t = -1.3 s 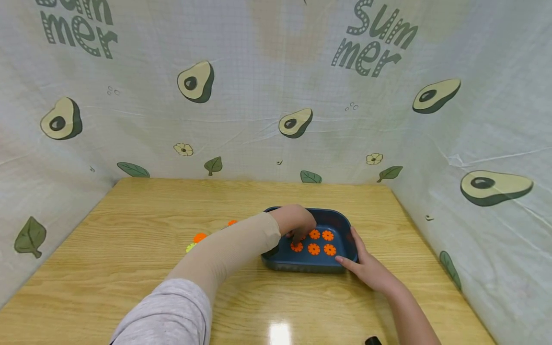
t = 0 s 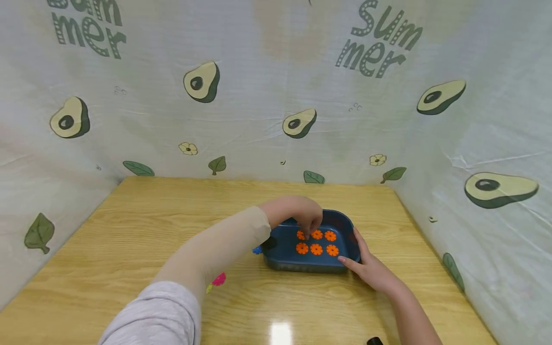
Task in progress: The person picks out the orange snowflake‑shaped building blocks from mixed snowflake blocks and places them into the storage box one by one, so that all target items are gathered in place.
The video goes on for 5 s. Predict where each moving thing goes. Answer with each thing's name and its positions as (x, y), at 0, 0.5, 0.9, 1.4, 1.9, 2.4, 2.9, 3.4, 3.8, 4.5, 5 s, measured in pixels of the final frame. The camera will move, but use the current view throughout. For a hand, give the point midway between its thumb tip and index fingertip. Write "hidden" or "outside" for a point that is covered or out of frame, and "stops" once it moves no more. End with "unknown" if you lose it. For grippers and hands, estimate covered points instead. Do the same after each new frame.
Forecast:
orange snowflake block: hidden hidden (219, 238) (219, 238) (219, 238) (219, 238) (219, 238) (219, 238) (218, 235) (239, 221) (261, 222)
left hand: (309, 240) (303, 238) (284, 232) (251, 230) (225, 235) (220, 239) (220, 243) (220, 243) (221, 241) (242, 227) (265, 228)

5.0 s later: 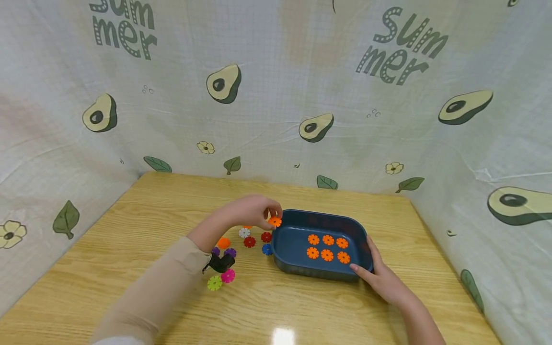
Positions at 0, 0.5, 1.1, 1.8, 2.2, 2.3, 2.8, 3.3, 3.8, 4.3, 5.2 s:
orange snowflake block: (275, 221) (292, 224) (300, 229) (301, 234) (300, 236) stops
left hand: (278, 228) (296, 229) (304, 236) (305, 241) (304, 242) (304, 242) (303, 243) (303, 242) (293, 238) (270, 233) (229, 230)

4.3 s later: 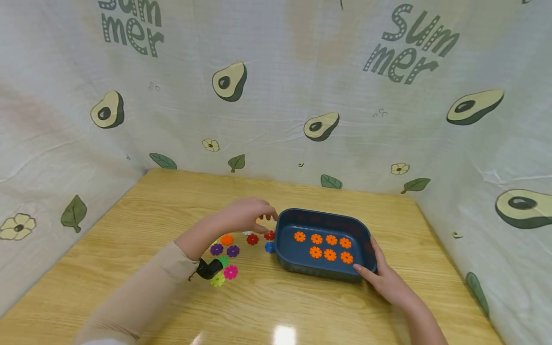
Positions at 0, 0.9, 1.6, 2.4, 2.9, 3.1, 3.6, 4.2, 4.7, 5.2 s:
orange snowflake block: (219, 231) (219, 231) (220, 230) (220, 230) (219, 230) (219, 230) (224, 225) (253, 220) (275, 225) (294, 232)
left hand: (273, 232) (232, 228) (221, 229) (219, 233) (218, 233) (219, 233) (225, 227) (254, 225) (277, 229) (297, 235)

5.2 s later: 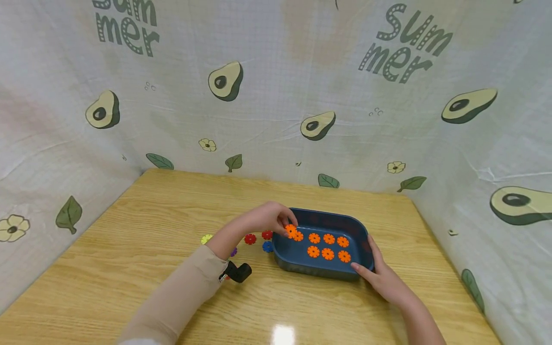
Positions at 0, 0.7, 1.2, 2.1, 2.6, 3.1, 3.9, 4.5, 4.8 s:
orange snowflake block: (291, 231) (299, 239) (298, 245) (299, 249) stops
left hand: (294, 234) (303, 243) (303, 250) (303, 255) (304, 254) (293, 233) (261, 229) (239, 240) (231, 243)

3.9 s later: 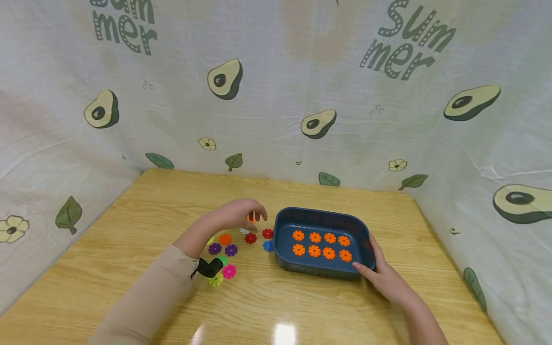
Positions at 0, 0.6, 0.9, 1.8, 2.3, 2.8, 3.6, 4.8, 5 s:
orange snowflake block: (225, 240) (225, 240) (225, 240) (226, 238) (226, 238) (227, 237) (234, 236) (281, 226) (286, 225)
left hand: (261, 229) (239, 240) (232, 242) (226, 244) (226, 244) (228, 244) (236, 240) (285, 230) (289, 229)

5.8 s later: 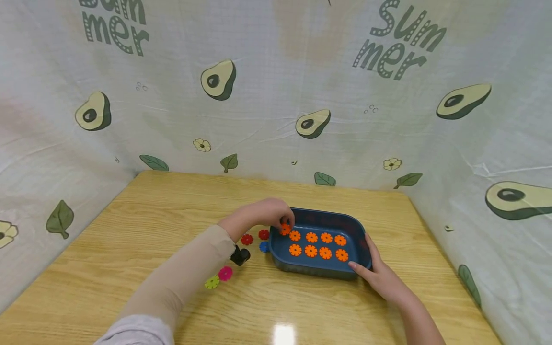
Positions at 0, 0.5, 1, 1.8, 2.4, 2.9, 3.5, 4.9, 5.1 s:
left hand: (289, 233) (288, 234) (287, 234) (287, 233) (274, 229) (254, 225) (249, 224) stops

